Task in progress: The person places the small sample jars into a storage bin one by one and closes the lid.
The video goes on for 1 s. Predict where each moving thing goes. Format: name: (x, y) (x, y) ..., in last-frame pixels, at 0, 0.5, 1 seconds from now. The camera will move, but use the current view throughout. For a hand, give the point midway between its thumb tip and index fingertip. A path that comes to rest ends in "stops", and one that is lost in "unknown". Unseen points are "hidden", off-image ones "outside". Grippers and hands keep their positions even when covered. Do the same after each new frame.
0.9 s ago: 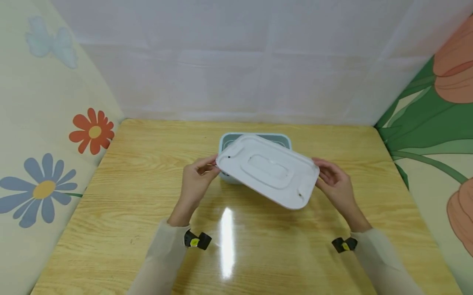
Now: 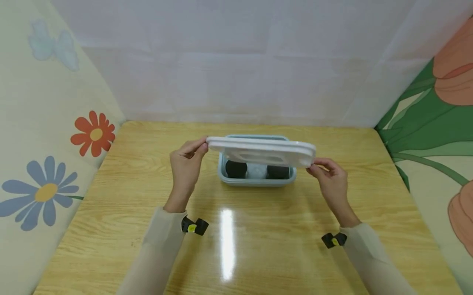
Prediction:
left hand: (200, 140) (206, 124) (213, 132)
right hand: (303, 163) (299, 165) (293, 171)

